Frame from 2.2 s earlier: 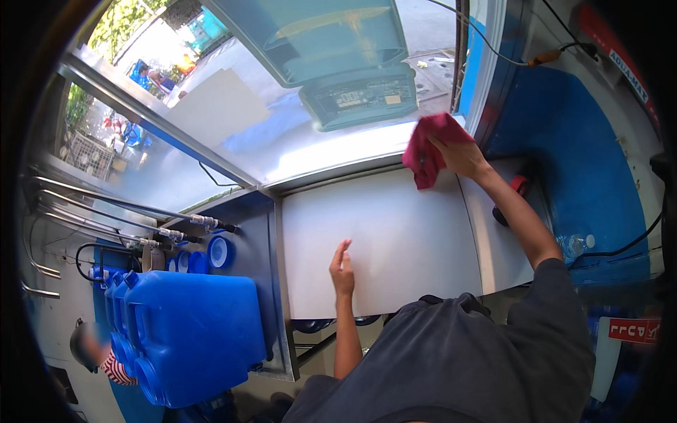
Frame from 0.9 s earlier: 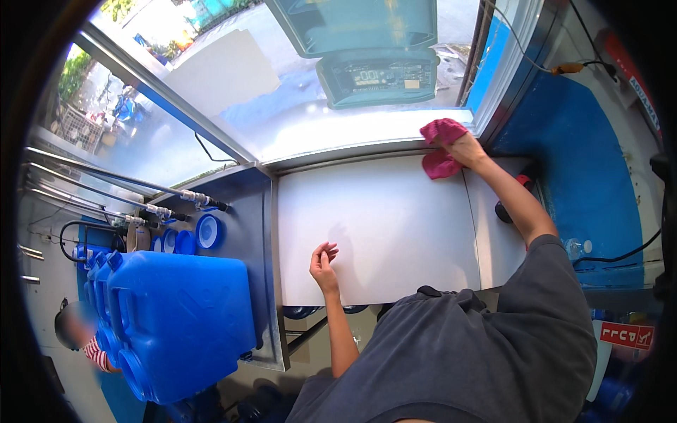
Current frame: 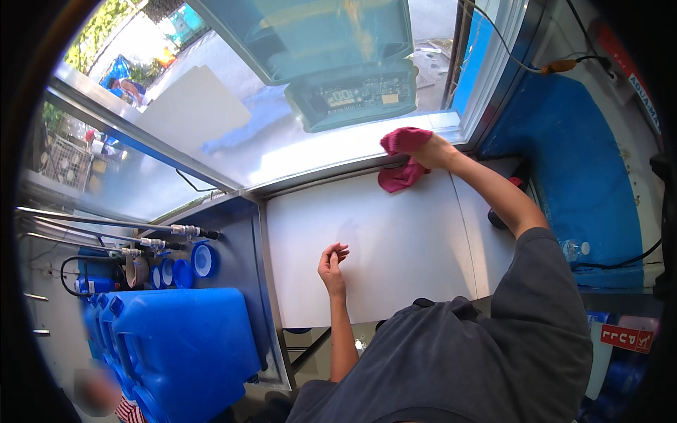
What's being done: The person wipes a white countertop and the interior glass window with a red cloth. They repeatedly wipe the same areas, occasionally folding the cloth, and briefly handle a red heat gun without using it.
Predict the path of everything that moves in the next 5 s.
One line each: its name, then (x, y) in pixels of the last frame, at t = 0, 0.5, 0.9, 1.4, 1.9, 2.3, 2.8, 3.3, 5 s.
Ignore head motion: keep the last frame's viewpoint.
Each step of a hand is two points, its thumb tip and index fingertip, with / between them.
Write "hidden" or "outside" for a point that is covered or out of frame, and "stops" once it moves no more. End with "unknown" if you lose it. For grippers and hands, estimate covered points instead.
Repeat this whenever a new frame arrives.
red cloth: (403, 154) (479, 113) (405, 91) (410, 134) (217, 98) (241, 165) (309, 221) (348, 247) (325, 197)
left hand: (332, 251)/(339, 242) (337, 256)/(343, 250) (343, 255)/(348, 251) (341, 253)/(346, 249) (342, 254)/(346, 250) (346, 254)/(349, 250) (343, 249)/(346, 244) (346, 259)/(348, 238) (342, 184)/(333, 179)
right hand: (414, 153)/(396, 147) (478, 118)/(463, 99) (399, 89)/(387, 70) (409, 126)/(393, 114) (210, 93)/(184, 75) (232, 168)/(216, 165) (344, 239)/(313, 230) (414, 241)/(407, 217) (406, 199)/(403, 176)

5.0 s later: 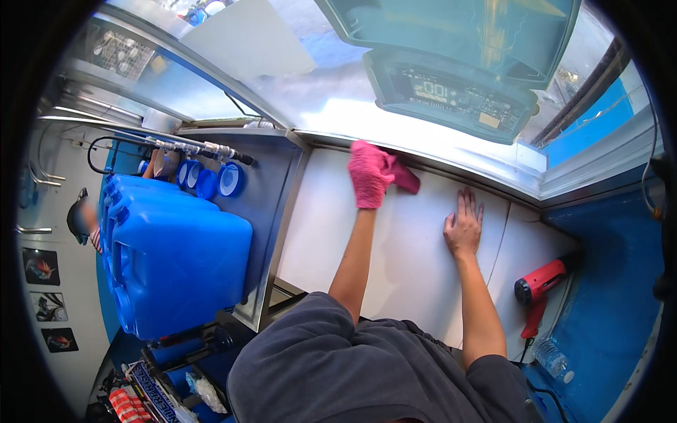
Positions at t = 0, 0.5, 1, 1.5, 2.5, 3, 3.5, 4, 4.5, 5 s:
red cloth: (373, 173) (326, 148) (317, 139) (320, 148) (442, 200) (419, 240) (389, 235) (462, 239) (419, 157) (474, 180)
left hand: (398, 168)/(390, 160) (340, 135)/(325, 133) (297, 123)/(310, 120) (314, 130)/(309, 134) (458, 205)/(458, 180) (445, 253)/(449, 227) (403, 256)/(415, 233) (471, 264)/(484, 240) (456, 195)/(461, 175) (486, 200)/(495, 188)
right hand: (453, 215)/(462, 190) (456, 217)/(463, 192) (453, 217)/(461, 195) (446, 216)/(457, 192) (439, 217)/(453, 195) (432, 214)/(432, 199) (448, 232)/(447, 219) (512, 230)/(514, 218) (458, 221)/(480, 206) (447, 227)/(463, 209)

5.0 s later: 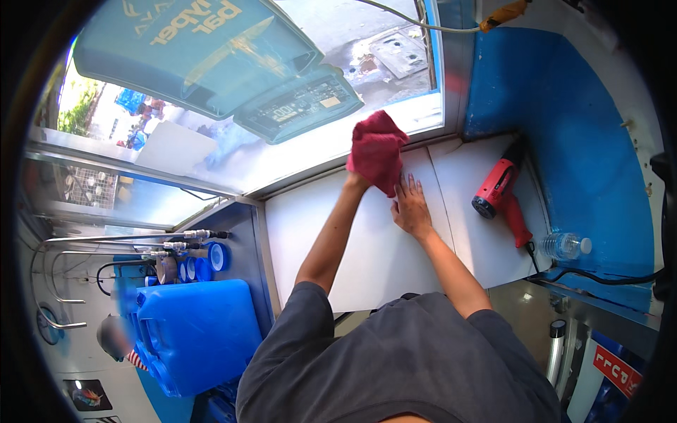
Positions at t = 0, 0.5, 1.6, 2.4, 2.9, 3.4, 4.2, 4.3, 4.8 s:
red cloth: (377, 150) (405, 127) (292, 200) (337, 192) (295, 202) (291, 205) (393, 173) (374, 187) (309, 267)
left hand: (397, 158)/(398, 145) (416, 126)/(417, 118) (299, 193)/(290, 191) (350, 188)/(342, 183) (282, 189)/(279, 191) (279, 196)/(277, 197) (406, 170)/(402, 167) (377, 189)/(371, 195) (308, 280)/(305, 282)
right hand: (394, 202)/(398, 180) (396, 202)/(399, 179) (401, 199)/(402, 177) (403, 200)/(403, 178) (404, 204)/(402, 181) (404, 206)/(403, 182) (421, 196)/(421, 187) (425, 207)/(421, 197) (425, 215)/(418, 203)

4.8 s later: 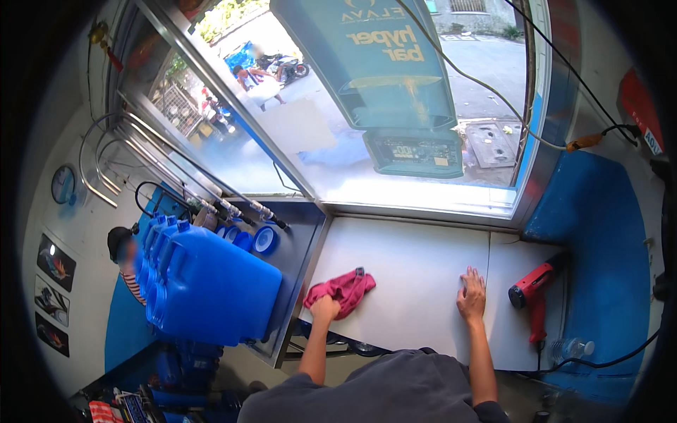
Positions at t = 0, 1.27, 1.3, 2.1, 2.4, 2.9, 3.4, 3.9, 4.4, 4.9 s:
red cloth: (342, 292) (374, 313) (378, 314) (494, 249) (496, 249) (506, 247) (480, 257) (425, 295) (420, 309) (351, 331)
left hand: (335, 302)/(330, 303) (388, 326)/(379, 310) (395, 327)/(384, 311) (496, 247)/(506, 231) (501, 247)/(511, 235) (508, 244)/(518, 231) (466, 278)/(473, 260) (384, 307)/(387, 309) (324, 312)/(326, 307) (303, 322)/(308, 317)
right hand: (464, 290)/(463, 277) (466, 288)/(466, 277) (466, 287)/(466, 276) (467, 322)/(467, 311) (467, 318)/(468, 310) (471, 317)/(470, 312) (479, 280)/(486, 266) (438, 327)/(442, 323) (421, 296)/(432, 276) (346, 338)/(334, 318)

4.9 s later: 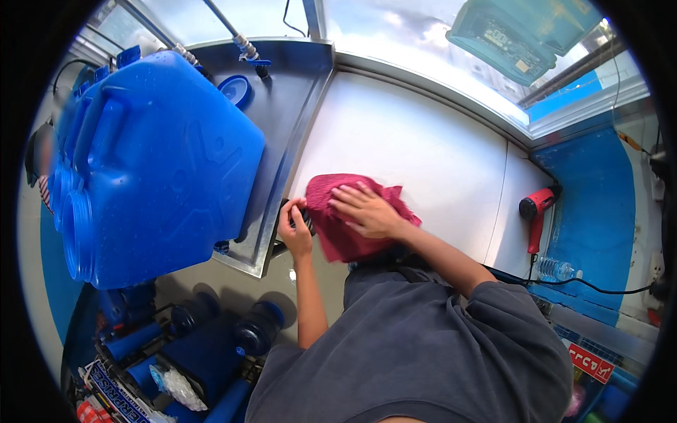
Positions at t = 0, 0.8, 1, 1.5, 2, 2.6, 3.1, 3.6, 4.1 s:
red cloth: (354, 216) (366, 178) (374, 177) (333, 122) (315, 121) (286, 98) (292, 99) (293, 93) (295, 88)
left hand: (294, 206)/(299, 198) (343, 218)/(350, 218) (370, 209)/(377, 208) (354, 155)/(309, 135) (341, 122)/(310, 114) (291, 84)/(263, 87) (300, 99)/(289, 87) (305, 80)/(284, 73) (295, 71)/(274, 72)
right hand: (346, 224)/(332, 199) (342, 204)/(331, 191) (359, 172)/(357, 163) (338, 119)/(333, 83) (404, 146)/(398, 130) (411, 144)/(403, 126) stops

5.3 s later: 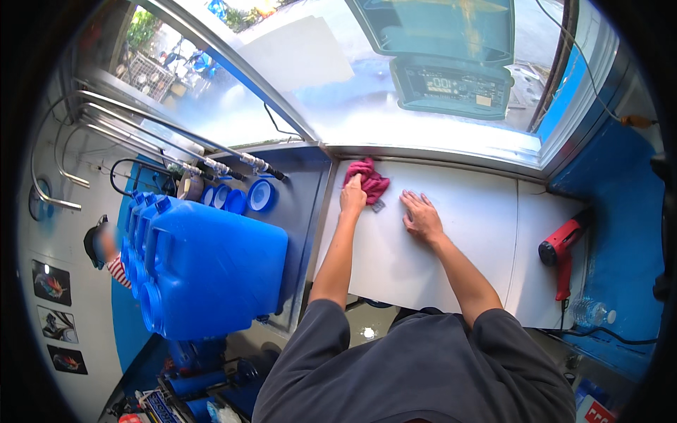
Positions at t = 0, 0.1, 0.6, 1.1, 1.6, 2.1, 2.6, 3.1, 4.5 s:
red cloth: (366, 182) (390, 200) (419, 270) (453, 257) (446, 265) (473, 280) (480, 294) (556, 269) (416, 235)
left hand: (357, 189)/(359, 175) (376, 203)/(379, 192) (413, 267)/(397, 245) (423, 245)/(428, 237) (386, 261)/(393, 231) (463, 261)/(484, 260) (475, 298)/(483, 287) (550, 288)/(560, 278) (387, 239)/(410, 218)
right hand: (409, 215)/(402, 195) (408, 215)/(403, 194) (427, 266)/(423, 260) (504, 262)/(501, 264) (519, 302)/(516, 305) (546, 343)/(549, 348) (584, 302)/(596, 313) (590, 311)/(605, 317) (581, 317)/(591, 325)

